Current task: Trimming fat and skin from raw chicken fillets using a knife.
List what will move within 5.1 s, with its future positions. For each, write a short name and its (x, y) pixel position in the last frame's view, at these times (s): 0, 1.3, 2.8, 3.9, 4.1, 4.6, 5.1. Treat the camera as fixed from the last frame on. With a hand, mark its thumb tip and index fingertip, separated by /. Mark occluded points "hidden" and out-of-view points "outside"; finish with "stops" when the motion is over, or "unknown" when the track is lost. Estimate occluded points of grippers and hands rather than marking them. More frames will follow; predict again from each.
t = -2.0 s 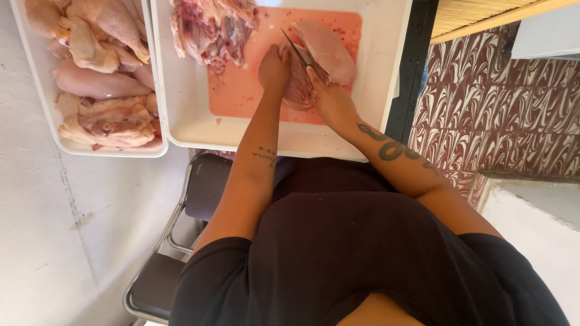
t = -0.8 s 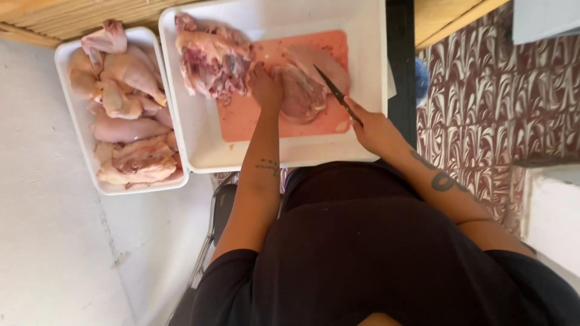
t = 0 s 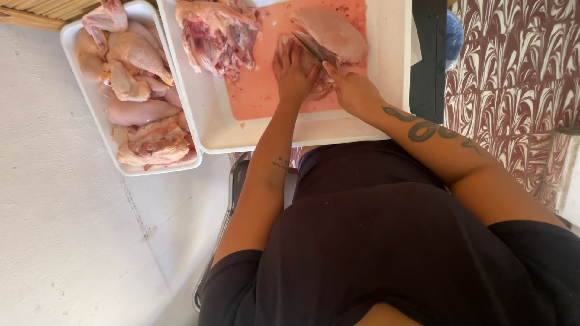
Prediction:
kitchen knife: (320, 55) (325, 73) (341, 67) (307, 48) (303, 41) (326, 66) (321, 62)
boneless chicken fillet: (306, 71) (304, 79) (301, 65) (305, 65) (305, 64) (316, 81) (305, 75)
left hand: (316, 66)/(300, 46) (320, 100)/(307, 73) (329, 81)/(311, 67) (297, 48)/(276, 38) (296, 47)/(279, 35) (285, 58)/(279, 44) (339, 89)/(318, 65)
right hand: (338, 86)/(324, 61) (350, 102)/(329, 76) (368, 88)/(352, 72) (332, 69)/(314, 51) (330, 65)/(308, 45) (355, 86)/(335, 67) (348, 80)/(331, 64)

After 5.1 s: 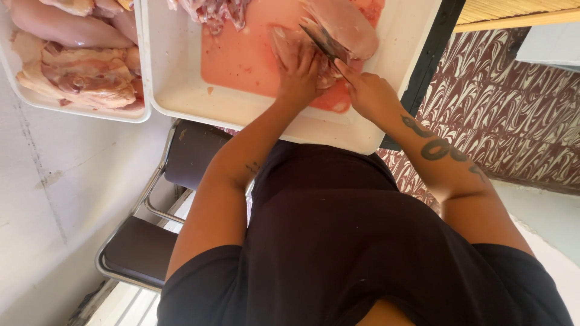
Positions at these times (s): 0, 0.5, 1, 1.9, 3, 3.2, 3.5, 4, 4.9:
kitchen knife: (328, 54) (317, 39) (347, 87) (337, 85) (318, 53) (325, 71) (312, 50) (328, 70) (327, 82)
boneless chicken fillet: (301, 57) (297, 46) (282, 48) (282, 48) (282, 39) (280, 39) (279, 44) (277, 56) (270, 48)
left hand: (331, 85)/(319, 52) (317, 73)/(307, 40) (275, 67)/(265, 72) (210, 67)/(210, 64) (309, 70)/(301, 38) (309, 67)/(294, 34) (305, 73)/(294, 39) (304, 82)/(293, 38) (298, 63)/(291, 39)
right hand: (348, 85)/(337, 60) (337, 78)/(325, 49) (366, 118)/(355, 90) (351, 118)/(348, 89) (334, 90)/(325, 63) (343, 108)/(335, 77) (323, 86)/(318, 58) (338, 104)/(336, 78) (353, 119)/(335, 87)

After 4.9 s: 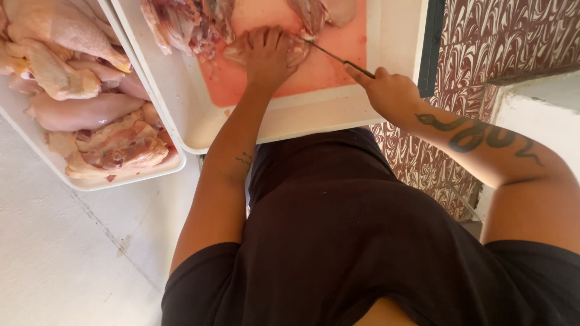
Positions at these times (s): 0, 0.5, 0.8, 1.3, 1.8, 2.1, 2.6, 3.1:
kitchen knife: (339, 60) (360, 64) (348, 76) (326, 62) (326, 54) (332, 56) (333, 59) (328, 45)
boneless chicken fillet: (267, 50) (259, 61) (256, 54) (261, 50) (263, 44) (263, 44) (259, 48) (258, 55)
left hand: (300, 52)/(285, 32) (291, 56)/(295, 38) (286, 47)/(290, 41) (294, 47)/(288, 45) (307, 49)/(292, 49) (306, 46)/(293, 47) (297, 60)/(266, 29) (297, 50)/(269, 37)
right hand: (379, 86)/(349, 62) (380, 99)/(370, 71) (363, 109)/(356, 80) (350, 87)/(332, 65) (364, 82)/(331, 57) (370, 85)/(339, 61) (370, 85)/(340, 61) (373, 54)/(331, 45)

